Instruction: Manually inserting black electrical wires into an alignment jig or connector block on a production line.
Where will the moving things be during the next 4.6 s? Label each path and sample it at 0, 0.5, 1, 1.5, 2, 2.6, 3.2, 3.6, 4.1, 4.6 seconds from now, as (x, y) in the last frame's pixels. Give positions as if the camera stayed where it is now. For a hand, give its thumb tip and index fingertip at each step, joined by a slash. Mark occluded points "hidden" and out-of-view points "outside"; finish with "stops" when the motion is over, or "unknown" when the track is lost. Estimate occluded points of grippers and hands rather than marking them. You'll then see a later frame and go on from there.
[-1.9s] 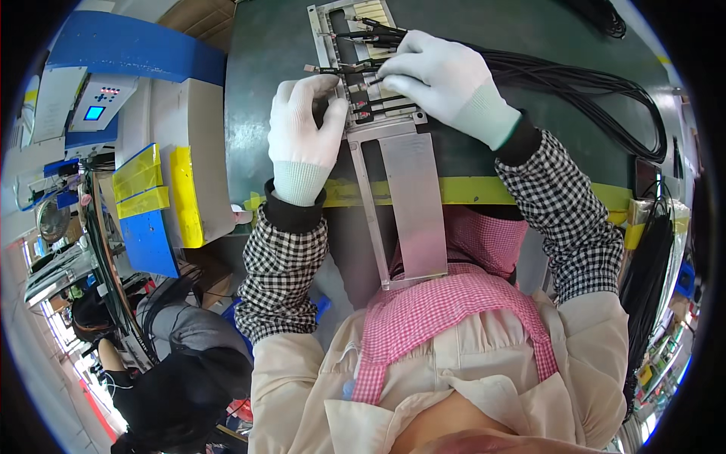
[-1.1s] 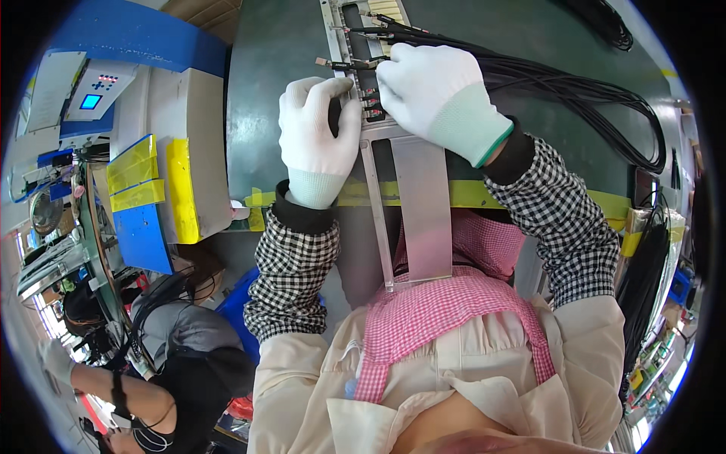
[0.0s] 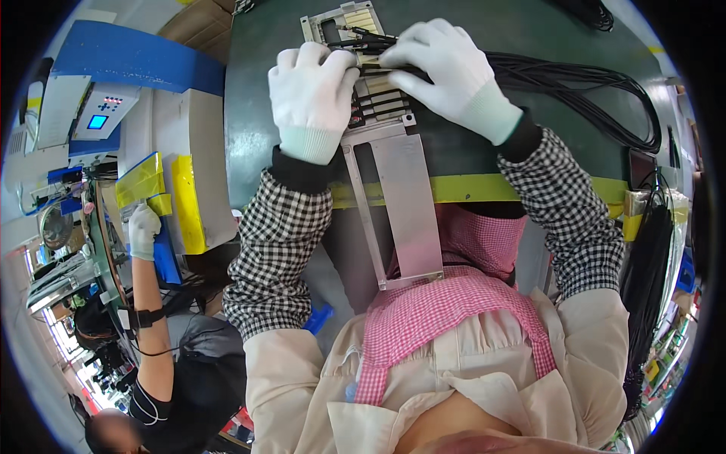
looped bundle of black cables with metal connectors: (544, 72) (544, 65) (543, 67) (542, 63) (544, 69) (555, 70) (553, 71) (548, 63) (540, 62) (523, 57)
left hand: (350, 72)/(349, 56) (343, 69)/(337, 61) (337, 102)/(334, 84) (358, 101)/(357, 79) (306, 72)/(305, 57) (344, 71)/(343, 77) (333, 80)/(336, 81) (328, 91)/(330, 72) (330, 93)/(329, 73) (334, 92)/(330, 71)
right hand: (393, 75)/(377, 59) (389, 61)/(380, 42) (385, 72)/(383, 65) (392, 78)/(378, 65) (428, 90)/(393, 68) (368, 69)/(350, 37) (398, 68)/(400, 57) (391, 59)/(389, 53) (395, 63)/(393, 57) (397, 63)/(391, 59)

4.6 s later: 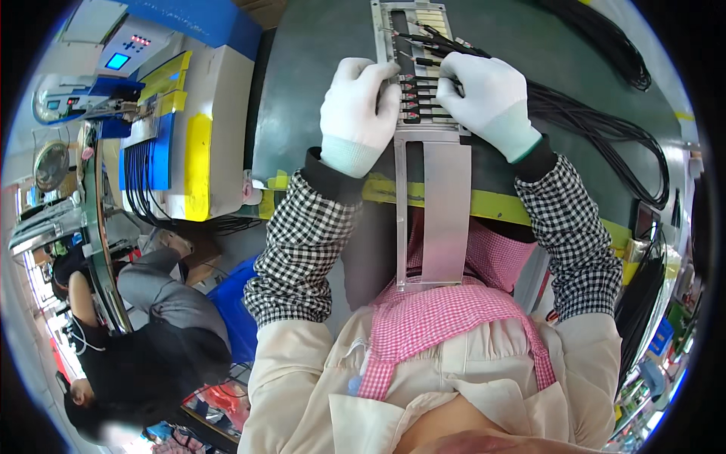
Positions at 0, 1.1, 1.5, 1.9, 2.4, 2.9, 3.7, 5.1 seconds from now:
looped bundle of black cables with metal connectors: (569, 111) (578, 135) (581, 145) (594, 131) (592, 126) (591, 127) (579, 122) (585, 121)
left hand: (393, 91)/(395, 70) (427, 40)/(415, 32) (435, 52)/(426, 48) (447, 39)/(435, 20) (429, 47)/(432, 49) (431, 51)/(427, 48) (381, 62)/(384, 51) (401, 84)/(414, 73)
right hand: (455, 80)/(452, 75) (453, 51)/(436, 32) (460, 60)/(449, 42) (459, 61)/(458, 44) (451, 53)/(456, 41) (456, 64)/(458, 48) (455, 73)/(451, 65) (471, 94)/(458, 73)

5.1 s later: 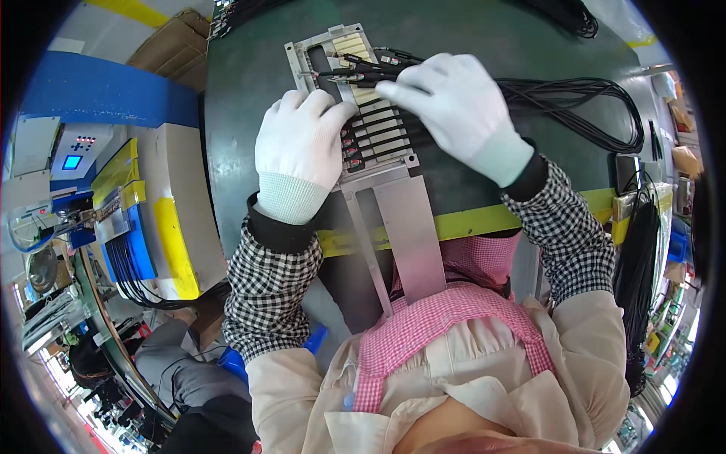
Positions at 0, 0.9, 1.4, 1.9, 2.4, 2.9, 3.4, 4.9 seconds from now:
looped bundle of black cables with metal connectors: (544, 95) (548, 94) (541, 88) (532, 88) (529, 84) (529, 85) (536, 85) (537, 89)
left hand: (337, 124)/(348, 106) (292, 82)/(296, 73) (297, 110)/(302, 98) (311, 114)/(313, 94) (315, 111)/(319, 94) (320, 113)/(327, 88) (338, 104)/(358, 82) (346, 94)/(344, 83)
right hand: (414, 107)/(394, 89) (341, 87)/(346, 75) (351, 68)/(355, 66) (386, 78)/(381, 71) (398, 71)/(391, 65) (392, 83)/(385, 76) (397, 82)/(389, 71) (375, 89)/(365, 71)

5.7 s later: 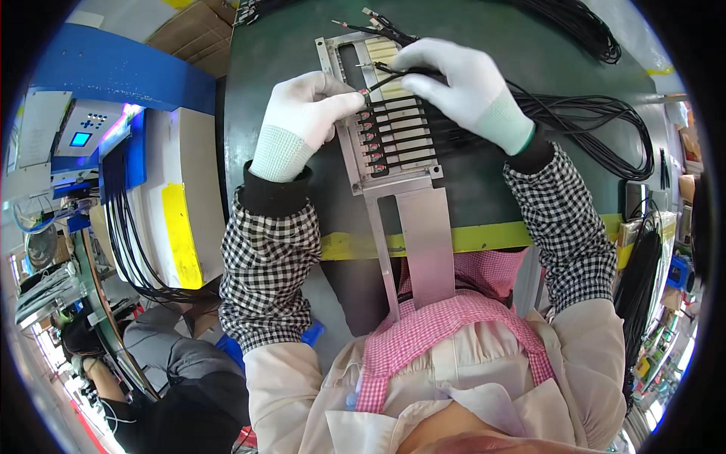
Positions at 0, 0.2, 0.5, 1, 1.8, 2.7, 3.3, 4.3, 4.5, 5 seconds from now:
left hand: (353, 108)/(351, 105) (333, 101)/(331, 88) (333, 98)/(332, 83) (351, 104)/(365, 88) (364, 61)/(364, 47) (331, 88)/(334, 83) (331, 84)/(340, 78) (370, 100)/(379, 82) (370, 89)/(374, 70) (377, 76)/(369, 60)
right hand: (410, 78)/(406, 65) (401, 86)/(398, 74) (402, 84)/(397, 71) (402, 90)/(395, 77) (396, 71)/(390, 55) (402, 80)/(399, 73) (400, 77)/(397, 68) (435, 60)/(423, 43) (423, 58)/(417, 43) (393, 81)/(384, 64)

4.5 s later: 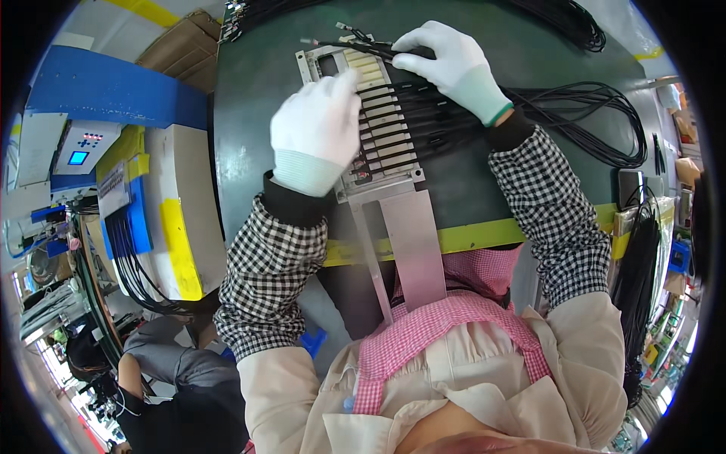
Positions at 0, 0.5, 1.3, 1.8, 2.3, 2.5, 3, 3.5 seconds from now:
left hand: (350, 97)/(354, 78) (354, 84)/(346, 69) (311, 73)/(308, 86) (320, 79)/(316, 86) (340, 104)/(357, 79) (343, 111)/(362, 84) (356, 107)/(371, 82) (345, 75)/(344, 61)
right hand: (402, 62)/(397, 48) (372, 88)/(362, 71) (382, 69)/(384, 63) (385, 72)/(390, 66) (411, 80)/(399, 68) (407, 81)/(388, 65) (414, 63)/(408, 53) (380, 78)/(373, 64)

